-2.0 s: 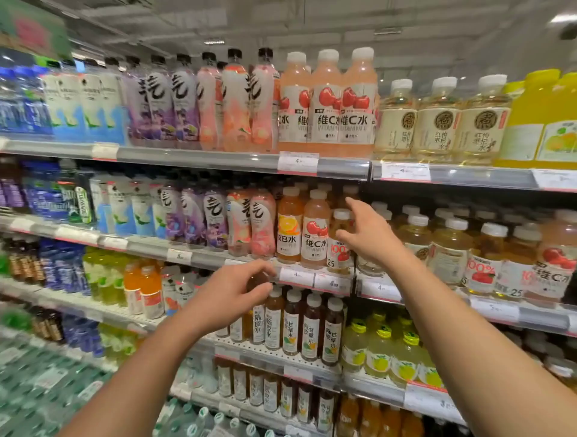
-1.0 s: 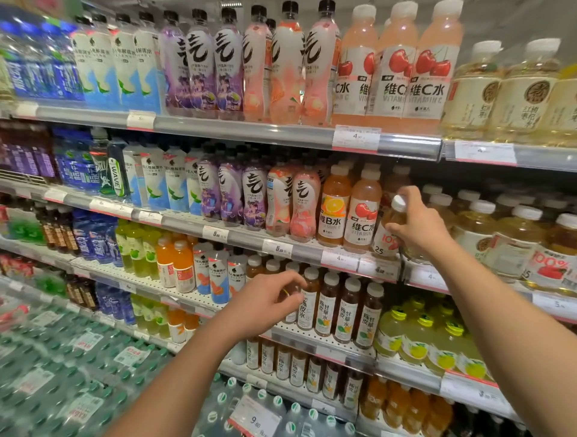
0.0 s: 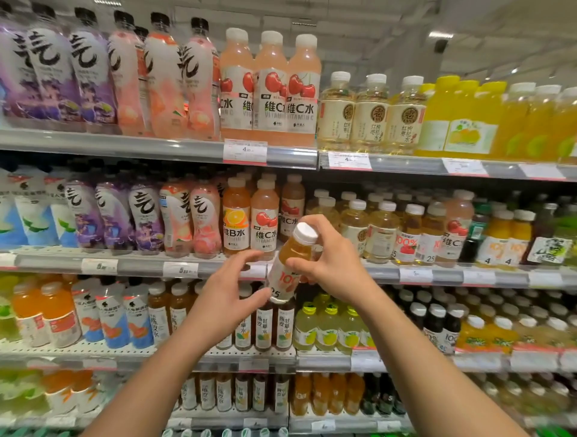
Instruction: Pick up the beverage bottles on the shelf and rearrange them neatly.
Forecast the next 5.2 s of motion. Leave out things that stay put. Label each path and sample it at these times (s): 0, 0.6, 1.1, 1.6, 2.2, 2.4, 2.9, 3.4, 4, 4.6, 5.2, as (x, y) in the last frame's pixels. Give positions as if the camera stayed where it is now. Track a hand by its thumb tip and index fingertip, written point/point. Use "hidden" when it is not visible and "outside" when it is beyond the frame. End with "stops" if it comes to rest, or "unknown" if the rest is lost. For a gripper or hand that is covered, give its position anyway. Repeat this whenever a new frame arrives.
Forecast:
small apple juice bottle with white cap: (290, 263) (325, 275) (364, 280) (396, 280) (408, 276) (415, 273) (461, 242) (480, 225) (476, 234) (456, 239) (451, 239)
pink cherry vitamin C water bottle: (455, 229) (455, 229) (455, 229) (455, 229) (459, 231) (467, 234) (533, 239) (555, 249) (551, 259) (539, 261) (532, 265)
left hand: (272, 290)/(265, 251) (331, 299)/(330, 260) (389, 299)/(373, 265) (429, 298)/(409, 266) (435, 292)/(425, 262) (445, 289)/(429, 259) (489, 254)/(464, 211) (489, 235)/(494, 186) (483, 242)/(497, 204) (462, 239)/(467, 207) (467, 215)/(452, 203)
right hand: (286, 261)/(299, 226) (322, 274)/(333, 231) (467, 238)/(468, 224) (462, 215)/(470, 186) (455, 226)/(471, 194) (465, 229)/(483, 200) (537, 233)/(559, 201) (561, 246)/outside (555, 256)/(573, 219) (542, 258)/(558, 222) (538, 259)/(546, 225)

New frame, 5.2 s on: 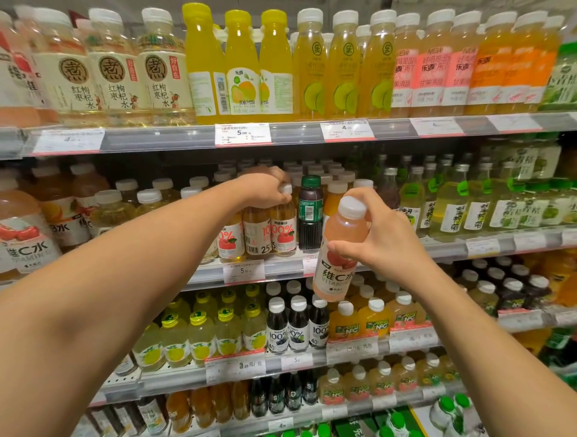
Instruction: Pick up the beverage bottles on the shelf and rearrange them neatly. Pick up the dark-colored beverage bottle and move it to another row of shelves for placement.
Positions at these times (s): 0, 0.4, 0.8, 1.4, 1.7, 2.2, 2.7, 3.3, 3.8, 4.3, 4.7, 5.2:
pink cherry vitamin C water bottle: (340, 250) (340, 249) (320, 248) (239, 253) (173, 243) (63, 226) (40, 222) (67, 228) stops
left hand: (290, 193)/(284, 179) (290, 197)/(287, 177) (276, 189)/(277, 174) (115, 266)/(121, 253) (60, 329)/(64, 294) (45, 344)/(55, 301) (42, 338)/(54, 301) (38, 337)/(52, 303) (38, 336)/(54, 303) (49, 320)/(59, 290) (97, 310)/(111, 282) (203, 291)/(217, 273)
right hand: (326, 246)/(343, 199) (326, 246)/(343, 198) (305, 245)/(322, 195) (214, 252)/(230, 194) (144, 238)/(159, 183) (23, 219)/(55, 170) (0, 220)/(26, 170) (18, 216)/(58, 192) (19, 218)/(57, 198) (22, 238)/(43, 191) (81, 283)/(93, 259) (231, 295)/(243, 271)

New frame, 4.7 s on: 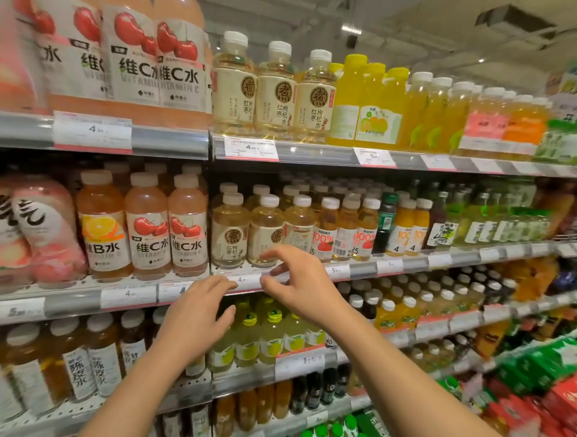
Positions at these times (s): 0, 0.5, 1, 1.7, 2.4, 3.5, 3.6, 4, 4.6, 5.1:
dark Starbucks coffee bottle with green cap: (384, 223) (384, 223) (384, 223) (384, 223) (392, 223) (474, 260) (488, 272) outside outside outside
left hand: (235, 304)/(236, 279) (343, 284)/(342, 270) (412, 225)/(408, 218) (399, 205)/(385, 182) (405, 203)/(387, 187) (486, 237)/(476, 224) (503, 250)/(493, 235) outside outside outside
right hand: (262, 276)/(259, 255) (373, 286)/(369, 268) (414, 279)/(407, 253) (412, 295)/(406, 262) (412, 296)/(406, 261) (476, 321)/(456, 302) (503, 340)/(482, 319) outside outside outside

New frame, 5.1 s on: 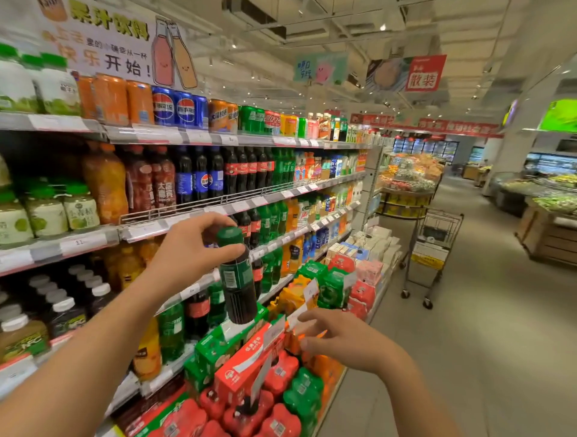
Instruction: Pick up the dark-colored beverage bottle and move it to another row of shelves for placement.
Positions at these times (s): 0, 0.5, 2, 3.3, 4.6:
dark Starbucks coffee bottle with green cap: (236, 275) (316, 218) (370, 185) (360, 172) (358, 159)
left hand: (243, 248)/(237, 233) (322, 203)/(318, 193) (371, 176)/(368, 171) (357, 165)/(355, 157) (356, 152)/(354, 143)
right hand: (300, 338)/(296, 316) (350, 260)/(349, 251) (387, 199)/(382, 195) (365, 180)/(360, 177) (341, 129)/(341, 118)

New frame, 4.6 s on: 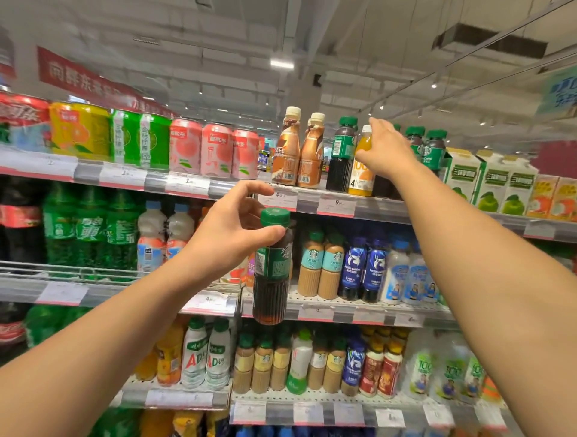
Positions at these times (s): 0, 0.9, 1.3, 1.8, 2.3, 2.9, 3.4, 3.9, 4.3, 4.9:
dark Starbucks coffee bottle with green cap: (273, 266) (284, 267) (263, 264) (313, 226) (371, 168) (395, 143) (381, 143) (371, 158) (368, 158) (366, 158)
orange juice bottle with white cap: (362, 164) (364, 158) (364, 161) (400, 166) (422, 199) (436, 201) (445, 209) (430, 208) (424, 212) (432, 216)
left hand: (280, 232)/(274, 196) (292, 233)/(287, 202) (261, 226)/(264, 202) (305, 188)/(317, 171) (368, 133)/(380, 121) (405, 107)/(408, 94) (390, 111)/(398, 101) (376, 132)/(385, 124) (386, 128)/(381, 126) (383, 125)/(381, 126)
right hand: (357, 154)/(372, 122) (357, 140)/(375, 121) (356, 147)/(374, 133) (406, 141)/(419, 133) (436, 170)/(438, 166) (452, 171)/(454, 165) (462, 179)/(465, 172) (445, 177)/(448, 171) (439, 181)/(441, 175) (447, 187)/(450, 179)

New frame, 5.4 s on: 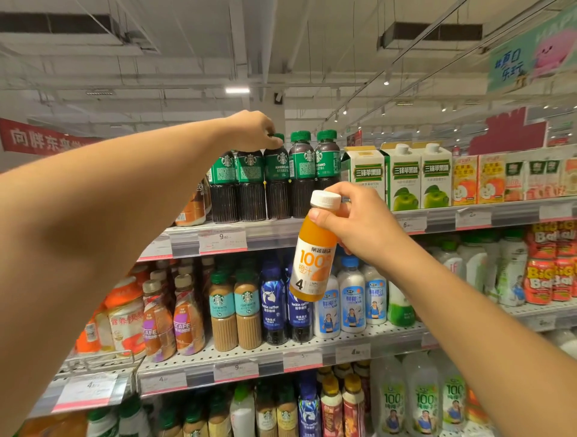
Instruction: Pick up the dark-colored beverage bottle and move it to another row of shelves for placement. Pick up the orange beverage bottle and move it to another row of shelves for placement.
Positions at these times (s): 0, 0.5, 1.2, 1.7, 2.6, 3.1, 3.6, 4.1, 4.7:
orange juice bottle with white cap: (316, 247) (318, 249) (313, 252) (299, 252) (267, 275) (129, 350) outside hidden hidden
dark Starbucks coffee bottle with green cap: (224, 182) (224, 182) (224, 182) (224, 180) (215, 182) (178, 191) hidden hidden hidden
left hand: (282, 142)/(270, 136) (283, 141)/(272, 145) (254, 120)/(249, 123) (228, 139)/(228, 140) (215, 151)/(218, 132) (24, 281)/(29, 285) unknown
right hand: (311, 210)/(317, 200) (314, 213)/(321, 201) (309, 216)/(316, 207) (294, 216)/(301, 206) (258, 236)/(265, 227) (108, 309)/(122, 284) outside unknown

